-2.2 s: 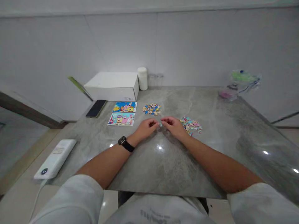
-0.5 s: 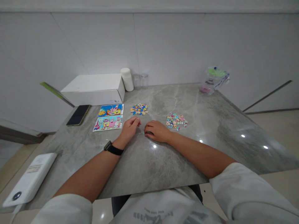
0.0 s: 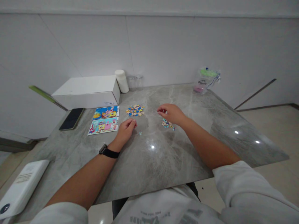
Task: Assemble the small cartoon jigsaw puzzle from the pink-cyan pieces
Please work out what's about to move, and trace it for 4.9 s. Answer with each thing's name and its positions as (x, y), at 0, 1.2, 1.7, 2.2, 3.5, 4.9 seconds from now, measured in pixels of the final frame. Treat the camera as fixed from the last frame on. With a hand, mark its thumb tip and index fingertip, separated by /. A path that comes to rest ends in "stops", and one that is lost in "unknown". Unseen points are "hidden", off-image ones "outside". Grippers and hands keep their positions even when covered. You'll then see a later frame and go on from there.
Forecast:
purple and white puzzle piece: (174, 129) (175, 129) (170, 132) (141, 122) (143, 124) (131, 125)
left hand: (135, 121)/(135, 127) (139, 124)/(139, 130) (139, 124)/(139, 130) (141, 124)/(140, 126) (144, 128)/(143, 122) (130, 126)/(130, 125)
right hand: (159, 113)/(158, 114) (177, 129)/(175, 129) (173, 134)/(174, 133) (141, 124)/(143, 122) (143, 125)/(145, 123) (154, 112)/(152, 107)

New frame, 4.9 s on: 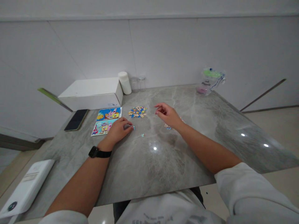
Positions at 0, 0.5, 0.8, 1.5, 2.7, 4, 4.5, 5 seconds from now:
pink and yellow puzzle piece: hidden hidden hidden (181, 120) (179, 109) stops
left hand: (133, 127)/(132, 126) (132, 125)/(133, 125) (132, 124)/(133, 125) (133, 124)/(134, 124) (133, 124)/(134, 125) (133, 124)/(134, 123) (135, 124)/(137, 124) (162, 127)/(163, 125)
right hand: (156, 113)/(154, 108) (183, 116)/(182, 115) (180, 122)/(181, 120) (186, 126)/(183, 125) (180, 110)/(179, 110) (168, 125)/(166, 125) (165, 118)/(163, 119) (174, 123)/(171, 122)

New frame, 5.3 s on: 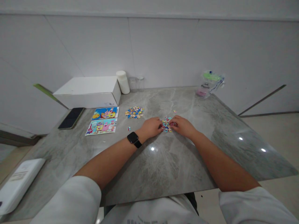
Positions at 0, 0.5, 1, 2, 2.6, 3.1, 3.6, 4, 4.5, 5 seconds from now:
yellow and white puzzle piece: hidden hidden (160, 122) (142, 125) (141, 131) (141, 131) (141, 134) (144, 138) stops
left hand: (163, 130)/(161, 128) (161, 128)/(160, 128) (160, 121)/(158, 123) (142, 127)/(140, 129) (139, 129)/(139, 134) (140, 131)/(139, 134) (139, 134)/(139, 136) (136, 136)/(138, 134) (137, 139)/(138, 138) (135, 135)/(136, 135)
right hand: (171, 126)/(169, 126) (173, 128)/(171, 127) (175, 122)/(173, 125) (147, 124)/(145, 121) (141, 133)/(142, 130) (142, 133)/(143, 128) (144, 135)/(141, 133) (147, 139)/(145, 138) (145, 140)/(144, 139) (145, 135)/(144, 136)

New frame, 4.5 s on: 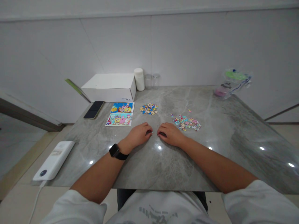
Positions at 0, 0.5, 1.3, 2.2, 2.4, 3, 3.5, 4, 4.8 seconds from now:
pale yellow puzzle piece: hidden hidden hidden hidden hidden hidden hidden (184, 126) (204, 122)
left hand: (151, 134)/(152, 133) (150, 130)/(151, 130) (148, 124)/(150, 119) (149, 124)/(150, 120) stops
right hand: (159, 135)/(158, 135) (160, 131)/(158, 131) (192, 125)/(190, 125) (194, 130)/(192, 130) (196, 130)/(191, 131) (187, 127)/(182, 125) (193, 123)/(192, 124) (185, 128)/(182, 127) (206, 121)/(205, 123)

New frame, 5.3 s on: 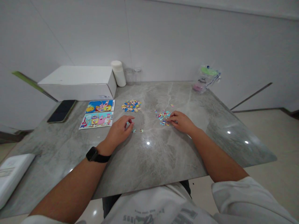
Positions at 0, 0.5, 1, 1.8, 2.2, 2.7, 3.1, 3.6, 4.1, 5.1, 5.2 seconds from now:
cyan patterned puzzle piece: hidden (171, 120) (171, 120) (137, 125) (139, 125) (137, 125) (138, 129) (137, 131) (138, 130) stops
left hand: (132, 124)/(134, 119) (132, 124)/(134, 119) (132, 124)/(134, 119) (135, 125)/(135, 128) (138, 127)/(136, 130) (137, 124)/(135, 128) (132, 126)/(133, 126) (134, 132)/(135, 132) stops
right hand: (171, 122)/(166, 122) (173, 121)/(170, 119) (171, 121)/(171, 122) (136, 126)/(137, 121) (138, 124)/(139, 121) (140, 127)/(139, 126) (140, 130)/(139, 129) (139, 132)/(137, 131) (141, 130)/(138, 128) (143, 132)/(141, 130) (142, 131)/(141, 130)

